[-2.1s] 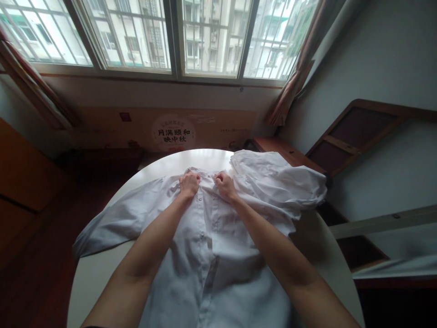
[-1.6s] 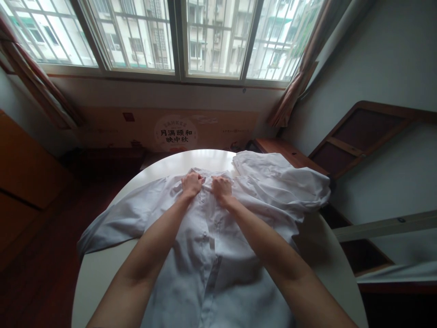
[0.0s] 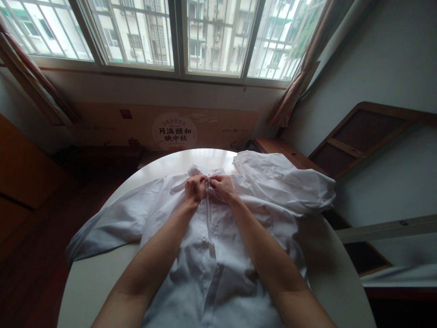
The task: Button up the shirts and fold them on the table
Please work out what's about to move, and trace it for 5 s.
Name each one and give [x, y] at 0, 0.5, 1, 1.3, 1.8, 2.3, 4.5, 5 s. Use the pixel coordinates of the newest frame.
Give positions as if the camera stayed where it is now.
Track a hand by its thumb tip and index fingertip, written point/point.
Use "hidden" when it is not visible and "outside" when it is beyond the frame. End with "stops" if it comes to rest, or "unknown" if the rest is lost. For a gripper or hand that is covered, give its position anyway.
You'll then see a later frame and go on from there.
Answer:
left hand: [206, 179]/[208, 180] [205, 179]/[207, 181] [201, 180]/[203, 180] [203, 181]/[203, 178] [206, 184]/[208, 177] [206, 183]/[206, 175] [203, 193]/[202, 196] [201, 195]/[202, 198]
right hand: [227, 197]/[221, 184] [205, 179]/[208, 175] [207, 180]/[206, 181] [206, 178]/[206, 184] [248, 219]/[248, 199] [223, 308]/[222, 313] [235, 239]/[216, 216] [231, 252]/[210, 239]

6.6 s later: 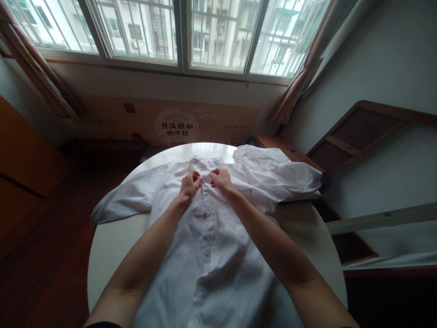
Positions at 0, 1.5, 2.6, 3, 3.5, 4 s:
white button-up shirt: [208, 220] [207, 209] stops
left hand: [201, 179]/[201, 177] [204, 198]/[205, 198] [203, 194]/[203, 197] stops
right hand: [210, 175]/[209, 176] [204, 199]/[209, 195] [211, 193]/[209, 197] [209, 195]/[206, 196] [203, 199]/[205, 194] [209, 195]/[206, 193]

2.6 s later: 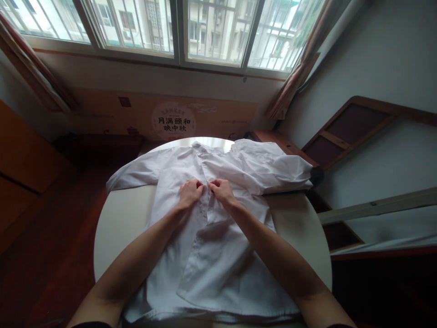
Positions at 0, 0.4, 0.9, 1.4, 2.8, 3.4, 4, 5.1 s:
right hand: [210, 185]/[207, 188] [208, 187]/[205, 188] [202, 190]/[204, 186] [208, 187]/[204, 185] stops

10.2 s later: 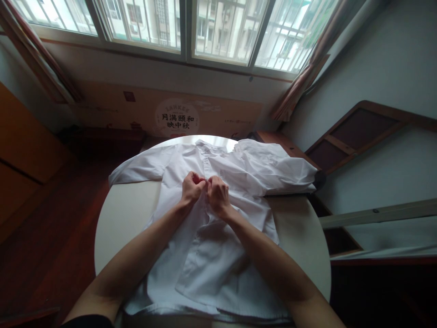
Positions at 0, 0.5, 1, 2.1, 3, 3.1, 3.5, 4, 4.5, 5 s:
left hand: [205, 182]/[200, 180] [205, 183]/[206, 187] [206, 181]/[208, 186] [204, 184]/[204, 174] [224, 254]/[221, 252] [214, 249]/[210, 235] [188, 253]/[195, 222] [204, 212]/[205, 205] [206, 203]/[205, 204] [208, 202]/[207, 204]
right hand: [210, 182]/[208, 183] [208, 190]/[203, 190] [210, 181]/[209, 184] [221, 215]/[221, 196] [289, 135]/[289, 136] [278, 142]/[281, 139] [214, 216]/[217, 194] [217, 207]/[221, 198] [214, 206]/[211, 206] [218, 199]/[214, 198]

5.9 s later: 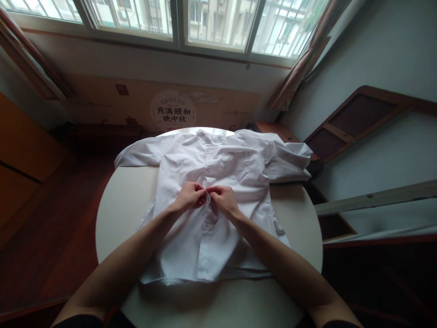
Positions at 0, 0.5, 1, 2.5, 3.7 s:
left hand: [207, 193]/[206, 196] [208, 192]/[205, 194] [203, 190]/[203, 190] [192, 172]/[184, 162] [200, 210]/[198, 211]
right hand: [211, 193]/[204, 191] [207, 194]/[207, 191] [209, 190]/[212, 188] [272, 184]/[268, 174] [212, 206]/[210, 208]

